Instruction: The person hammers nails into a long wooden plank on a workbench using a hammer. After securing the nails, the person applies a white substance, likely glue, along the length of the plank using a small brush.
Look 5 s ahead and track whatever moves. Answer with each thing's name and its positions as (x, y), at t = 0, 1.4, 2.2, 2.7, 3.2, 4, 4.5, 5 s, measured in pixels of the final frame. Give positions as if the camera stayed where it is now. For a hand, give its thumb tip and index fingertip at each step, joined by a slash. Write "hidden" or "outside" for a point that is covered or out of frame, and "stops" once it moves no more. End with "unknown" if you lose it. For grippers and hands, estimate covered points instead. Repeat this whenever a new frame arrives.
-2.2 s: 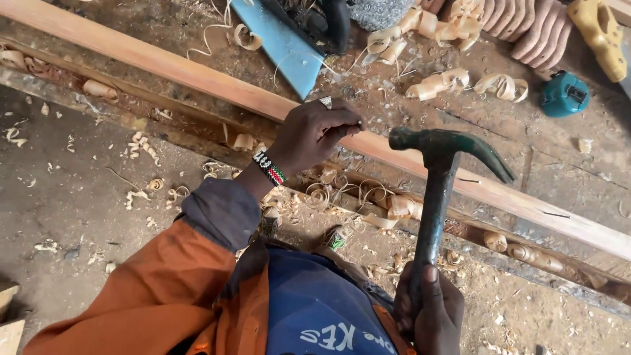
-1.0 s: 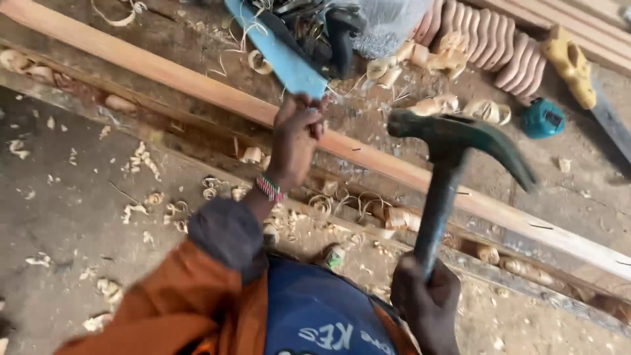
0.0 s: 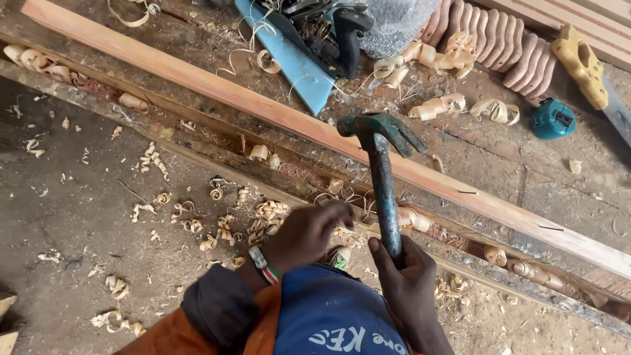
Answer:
green claw hammer: (381, 170) (313, 135) (426, 89) (335, 153) (298, 165) (353, 218) (305, 171) (216, 117)
small nail: hidden (253, 91) (255, 105) stops
small nail: hidden hidden hidden hidden hidden (276, 201) (179, 59) (203, 76)
left hand: (337, 215)/(350, 216) (256, 95)/(264, 96) (223, 55)/(214, 52) (232, 135)/(243, 134) (260, 203)/(288, 205) (273, 206)/(283, 201) (150, 44)/(161, 47) (152, 55)/(157, 52)
right hand: (372, 243)/(389, 267) (329, 207)/(322, 229) (361, 197)/(345, 212) (305, 226)/(316, 238) (287, 238)/(293, 247) (349, 278)/(346, 293) (286, 233)/(271, 254) (197, 180)/(187, 203)

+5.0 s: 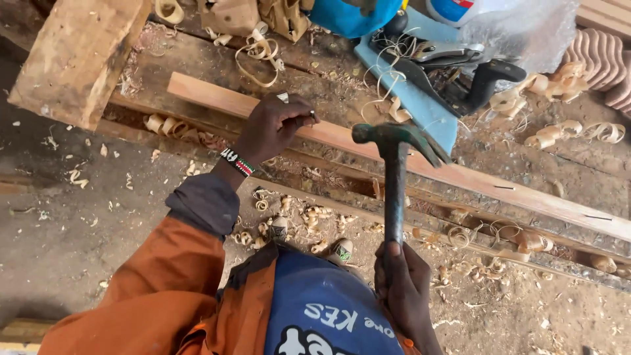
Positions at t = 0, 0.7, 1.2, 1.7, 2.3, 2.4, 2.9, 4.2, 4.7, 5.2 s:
green claw hammer: (394, 177) (472, 122) (421, 211) (503, 293) (563, 335) (563, 340) (574, 328) (350, 186) (283, 132) (245, 101)
small nail: (313, 115) (336, 130) stops
small nail: hidden hidden hidden hidden hidden hidden hidden (193, 77) (202, 80) (216, 90)
left hand: (313, 118)/(318, 114) (295, 89)/(292, 85) (271, 91)/(270, 75) (500, 127)/(517, 113) (560, 247)/(549, 252) (556, 249)/(544, 252) (569, 249)/(558, 251) (187, 78)/(201, 79) (198, 85)/(207, 81) (200, 91)/(213, 84)
right hand: (393, 241)/(376, 259) (435, 233)/(403, 256) (410, 260)/(393, 278) (476, 334)/(452, 347) outside outside outside (343, 242)/(327, 273) (288, 203)/(288, 234) (266, 164)/(281, 196)

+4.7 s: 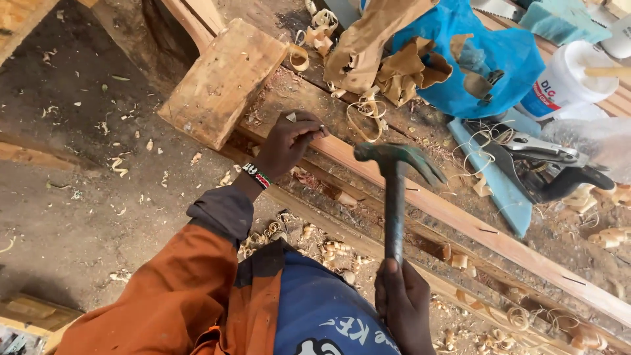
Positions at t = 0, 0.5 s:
green claw hammer: (394, 192) (369, 159)
right hand: (390, 258)/(382, 287) (379, 219)/(384, 250)

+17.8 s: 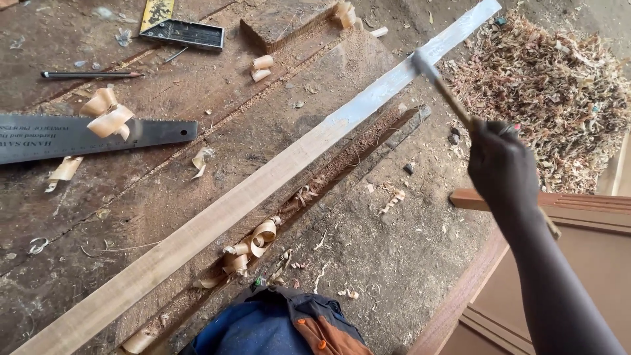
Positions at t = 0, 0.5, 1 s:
wooden glue brush stick: (475, 130) (391, 209) (389, 201)
right hand: (470, 139)/(461, 129) (395, 226)/(382, 206) (395, 221)/(387, 201)

